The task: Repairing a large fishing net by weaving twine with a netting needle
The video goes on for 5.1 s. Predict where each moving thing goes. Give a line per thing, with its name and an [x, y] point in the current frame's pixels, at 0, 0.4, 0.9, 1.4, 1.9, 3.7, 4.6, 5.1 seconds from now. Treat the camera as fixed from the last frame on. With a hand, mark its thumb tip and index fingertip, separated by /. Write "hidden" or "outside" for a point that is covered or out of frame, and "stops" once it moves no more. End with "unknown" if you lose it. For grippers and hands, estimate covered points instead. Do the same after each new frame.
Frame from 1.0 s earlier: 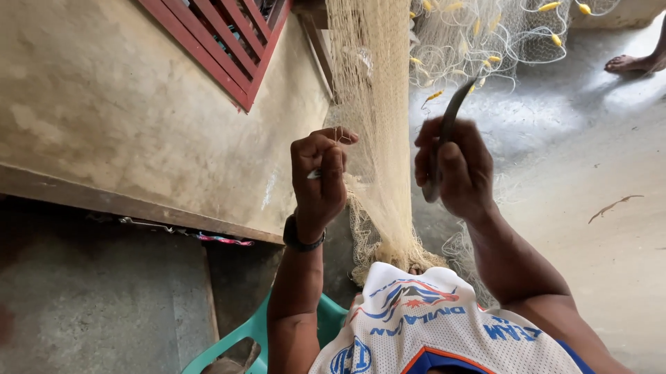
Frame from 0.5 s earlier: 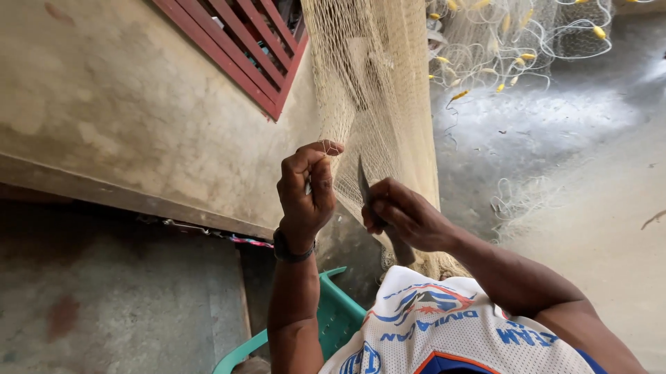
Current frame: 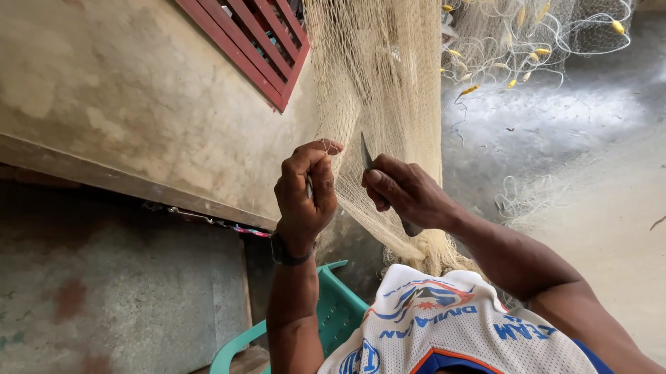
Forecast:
knife with dark handle: [384, 187] [384, 158] [378, 164] [374, 171] hidden [333, 309] hidden hidden
grey netting needle: [309, 185] [331, 190] [341, 197] [329, 194] [328, 175] hidden [401, 102] [410, 93]
large beige fishing net: [385, 119] [393, 112] [394, 109] [394, 112] [402, 120] [376, 171] [448, 148] [440, 147]
left hand: [325, 164]/[323, 158] [347, 159]/[347, 153] [359, 162]/[356, 156] [351, 164]/[349, 158] [353, 154]/[352, 154] [236, 113]/[240, 142] [405, 63]/[415, 75] [412, 56]/[413, 61]
right hand: [371, 169]/[366, 188] [373, 147]/[376, 164] [373, 144]/[372, 176] [375, 155]/[367, 186] [361, 236]/[360, 243] [347, 288]/[349, 293] [544, 287]/[567, 282] [433, 124]/[436, 98]

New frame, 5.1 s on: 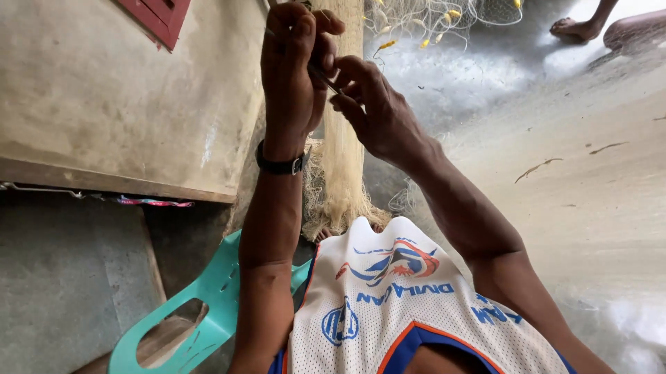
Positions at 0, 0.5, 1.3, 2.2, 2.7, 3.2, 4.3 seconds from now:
grey netting needle: [309, 65] [427, 69] [374, 75] [405, 55] [383, 66] [364, 92] [330, 54]
large beige fishing net: [343, 135] [338, 109] [341, 119] [347, 126] [325, 122] [332, 131] [322, 134]
left hand: [308, 20]/[310, 27] [292, 26]/[295, 23] [285, 59]/[273, 38] [279, 90]/[277, 87] [260, 88]/[266, 81] [296, 95]/[290, 91] [204, 87]/[203, 92]
right hand: [337, 103]/[340, 73] [412, 63]/[415, 55] [334, 79]/[337, 76] [365, 71]/[363, 76] [347, 76]/[350, 69] [308, 92]/[318, 78] [291, 66]/[290, 37]

